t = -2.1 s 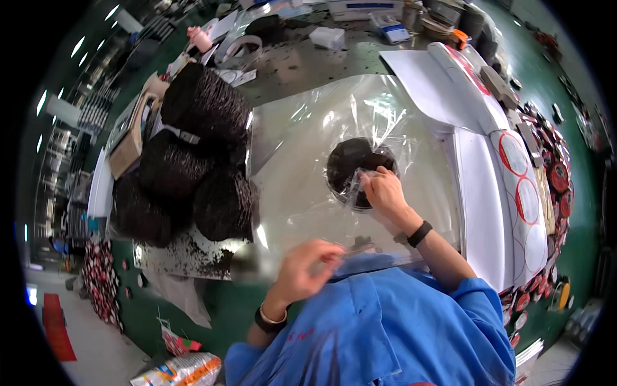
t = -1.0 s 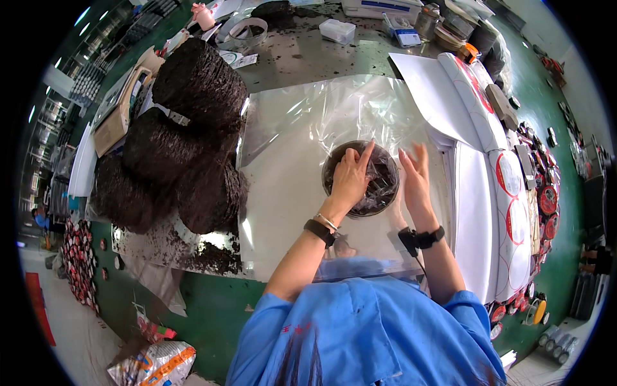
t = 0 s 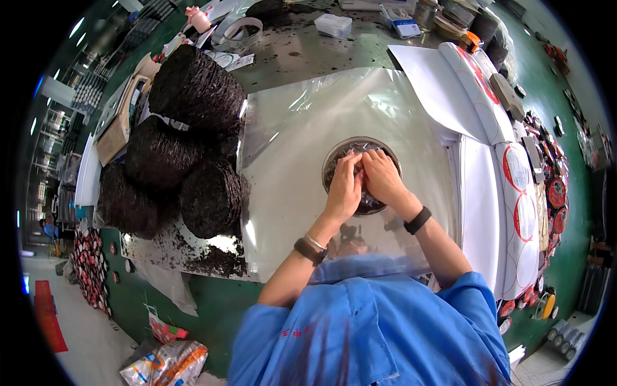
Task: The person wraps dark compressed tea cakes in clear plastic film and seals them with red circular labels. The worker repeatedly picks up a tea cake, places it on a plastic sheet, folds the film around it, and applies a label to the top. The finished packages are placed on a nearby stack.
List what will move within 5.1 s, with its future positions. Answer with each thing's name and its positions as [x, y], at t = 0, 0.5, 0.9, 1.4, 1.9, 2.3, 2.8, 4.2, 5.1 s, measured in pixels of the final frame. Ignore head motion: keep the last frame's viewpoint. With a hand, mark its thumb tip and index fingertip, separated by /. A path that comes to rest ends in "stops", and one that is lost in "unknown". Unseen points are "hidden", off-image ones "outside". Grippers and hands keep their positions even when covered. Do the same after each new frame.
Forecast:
dark round tea cake: [362, 179] [382, 175] [393, 179] [375, 176] [366, 179] [368, 176] [366, 176] [394, 118] [332, 162]
clear plastic film sheet: [362, 176] [385, 171] [396, 176] [376, 173] [366, 182] [367, 179] [366, 177] [394, 118] [332, 162]
white round label with red rim: [524, 216] [524, 216] [525, 216] [561, 172] [368, 169] [370, 165] [364, 168] hidden hidden
red printed round label: hidden hidden hidden hidden hidden hidden hidden [479, 78] [331, 157]
left hand: [359, 173]/[360, 156] [353, 170]/[351, 166] [355, 172]/[353, 170] [360, 173]/[356, 163] [370, 164]/[367, 149] [355, 179]/[335, 143] [332, 156]/[332, 151] [302, 172]/[290, 162] [308, 158]/[305, 159]
right hand: [363, 170]/[363, 163] [486, 199]/[503, 185] [511, 225]/[514, 222] [539, 197]/[546, 180] [377, 167]/[366, 149] [362, 164]/[358, 139] [335, 187]/[345, 145] [483, 86]/[484, 87] [337, 196]/[327, 171]

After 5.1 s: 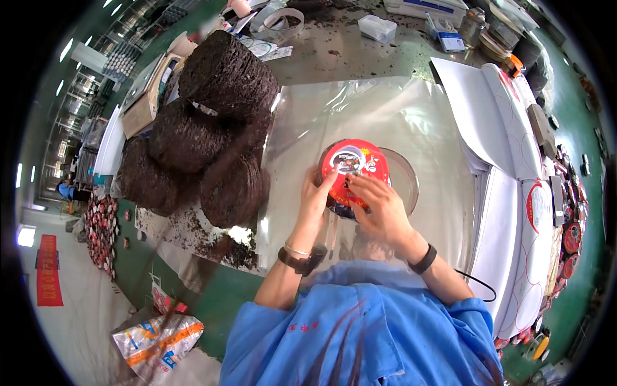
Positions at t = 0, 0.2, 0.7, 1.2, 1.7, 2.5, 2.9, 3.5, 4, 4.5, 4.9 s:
dark round tea cake: [355, 179] [360, 180] [602, 185] hidden hidden hidden hidden hidden hidden hidden hidden
dark round tea cake: hidden hidden hidden hidden hidden [225, 194] [226, 183] [360, 177] [362, 181] [362, 182] [366, 178]
metal ring mold: [382, 184] [382, 184] [379, 188] [382, 202] [386, 210] [365, 186] stops
clear plastic film sheet: [355, 179] [360, 180] [602, 185] hidden hidden hidden hidden hidden hidden hidden hidden
clear plastic film sheet: hidden hidden hidden [380, 199] [377, 196] [356, 193] [352, 195] [364, 188] [365, 185] stops
red printed round label: [355, 174] [359, 178] [602, 181] hidden hidden hidden hidden hidden hidden hidden hidden
left hand: [331, 166]/[328, 165] [331, 167]/[332, 164] [369, 224]/[358, 183] [370, 259]/[366, 207] [383, 254]/[378, 245] [263, 197]/[247, 182] [220, 196]/[220, 197] [356, 215]/[356, 203] [355, 207]/[361, 181] [356, 209]/[351, 206] [380, 211]/[394, 187]
right hand: [355, 209]/[349, 183] [379, 180]/[397, 146] [433, 266]/[441, 206] [423, 282]/[422, 247] [422, 259]/[426, 253] [417, 252]/[410, 249] [421, 247]/[410, 247] [416, 238]/[420, 234] [384, 203]/[382, 182] [381, 277]/[374, 244] [424, 273]/[425, 250]

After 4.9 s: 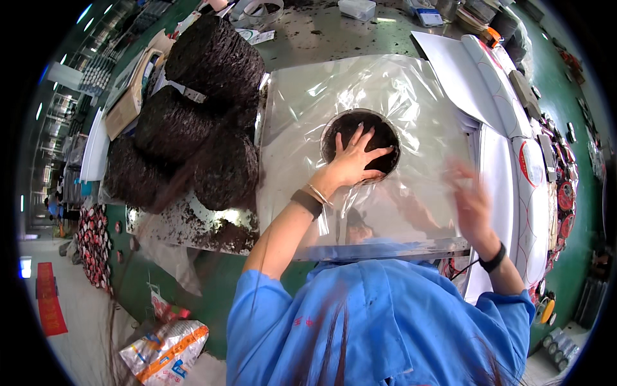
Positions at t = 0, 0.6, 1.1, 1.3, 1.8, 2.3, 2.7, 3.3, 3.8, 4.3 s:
dark round tea cake: [361, 146] [361, 146] [367, 153] stops
clear plastic film sheet: [363, 152] [355, 140] [371, 133] [371, 133] [375, 136] [368, 152] [371, 147] [376, 146] [367, 149] [370, 155]
white round label with red rim: [531, 162] [531, 162] [531, 162] [531, 162] [531, 162] [531, 162] [531, 162] [531, 161] [433, 110] [375, 136]
left hand: [378, 177]/[389, 152] [359, 221]/[352, 188] [385, 153]/[378, 136] [380, 150]/[377, 132] [364, 130]/[364, 115] [354, 148]/[362, 142] [361, 148]/[357, 143] [362, 149]/[359, 144] [363, 150]/[362, 141] [360, 140]/[360, 126]
right hand: [432, 231]/[431, 206] [351, 173]/[362, 167] [367, 177]/[373, 177] [402, 153]/[423, 130] [373, 159]/[384, 146] [368, 158]/[374, 145] [402, 152]/[413, 127] [516, 163]/[519, 166] [418, 162]/[397, 140] [366, 143]/[361, 120]

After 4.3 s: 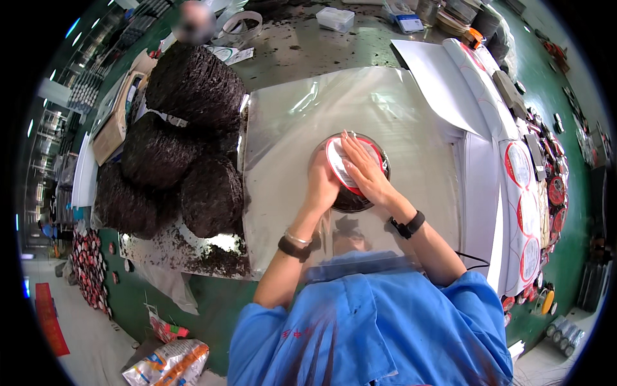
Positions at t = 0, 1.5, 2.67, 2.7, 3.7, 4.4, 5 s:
dark round tea cake: [352, 174] [348, 133] [328, 148] [328, 148] [554, 129] hidden hidden
metal ring mold: [350, 173] [350, 173] [350, 173] [350, 173] [355, 164] [344, 153] [344, 153]
clear plastic film sheet: [352, 176] [348, 133] [328, 148] [328, 148] [554, 129] hidden hidden
clear plastic film sheet: hidden hidden hidden hidden [360, 170] [348, 166] [338, 172]
red printed round label: hidden [465, 57] [327, 146] [327, 146] [554, 129] hidden hidden
left hand: [342, 160]/[341, 145] [281, 163]/[286, 168] [287, 151]/[295, 153] [288, 151]/[294, 153] [365, 212]/[359, 194] [391, 282]/[410, 249] [233, 193]/[219, 186]
right hand: [347, 164]/[341, 140] [460, 55]/[471, 52] [345, 178]/[331, 162] [339, 185]/[326, 169] [418, 234]/[416, 204] [412, 210]/[410, 208] [413, 221]/[399, 211]

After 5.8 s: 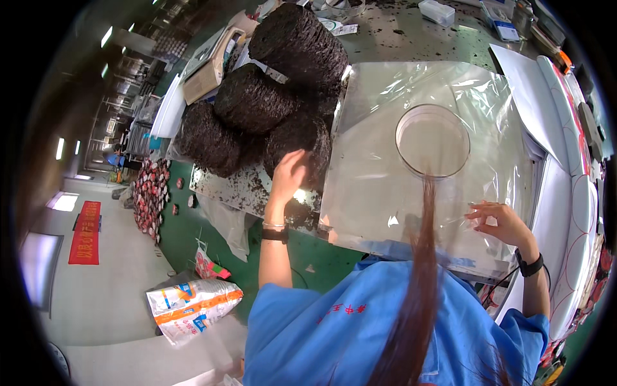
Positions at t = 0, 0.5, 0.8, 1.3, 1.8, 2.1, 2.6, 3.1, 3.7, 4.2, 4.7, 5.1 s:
dark round tea cake: [297, 148] [335, 106] [433, 139] [431, 144] [435, 138] [437, 140] [438, 138] [445, 151] [438, 155] [440, 156] [433, 156] [431, 151]
clear plastic film sheet: [426, 162] [434, 158] [435, 152] [430, 151] [428, 150] [418, 149] [426, 132] [443, 136] [445, 140] [442, 158] [432, 154] [427, 147]
white label backing sheet: hidden hidden hidden hidden hidden hidden hidden [557, 245] [557, 245] [557, 245] [557, 245] [546, 253]
left hand: [303, 167]/[300, 153] [334, 121]/[343, 106] [427, 174]/[426, 157] [422, 170]/[425, 149] [445, 180]/[446, 168] [450, 169]/[445, 166] [448, 246]/[450, 238] [454, 152]/[433, 110] [438, 170]/[449, 134] [437, 138]/[443, 139] [435, 149]/[437, 144] [428, 145]/[431, 142]
right hand: [479, 230]/[470, 218] [478, 232]/[472, 220] [484, 200]/[485, 194] [452, 167]/[448, 147] [468, 241]/[458, 220] [478, 247]/[476, 247] [430, 165]/[432, 153] [434, 172]/[441, 176] [443, 152]/[446, 139] [437, 161]/[449, 147] [495, 184]/[515, 156] [553, 319]/[559, 323]

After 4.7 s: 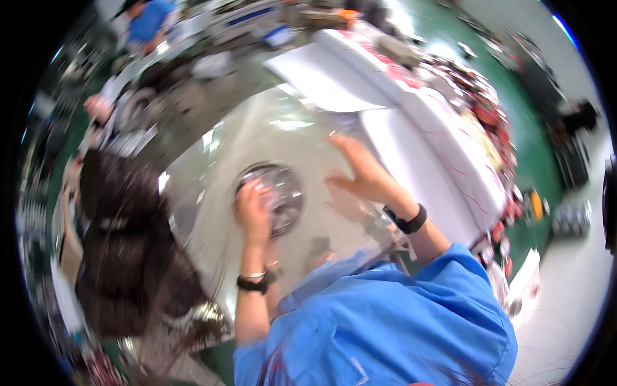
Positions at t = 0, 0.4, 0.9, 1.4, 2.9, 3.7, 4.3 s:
white round label with red rim: hidden hidden [491, 186] [489, 192] [487, 190] [543, 185] [267, 188]
white label backing sheet: [434, 169] [432, 175] [437, 169] [418, 178] stops
left hand: [267, 193]/[266, 187] [261, 193]/[262, 189] [254, 195]/[257, 189] [254, 193]/[255, 188] [252, 195]/[254, 190] [265, 194]/[265, 190] [271, 188]/[263, 179]
right hand: [334, 179]/[335, 143] [486, 204]/[495, 199] [494, 206]/[486, 198] [475, 210]/[486, 198] [481, 208]/[481, 204] [546, 192]/[546, 192] [289, 200]/[270, 195]

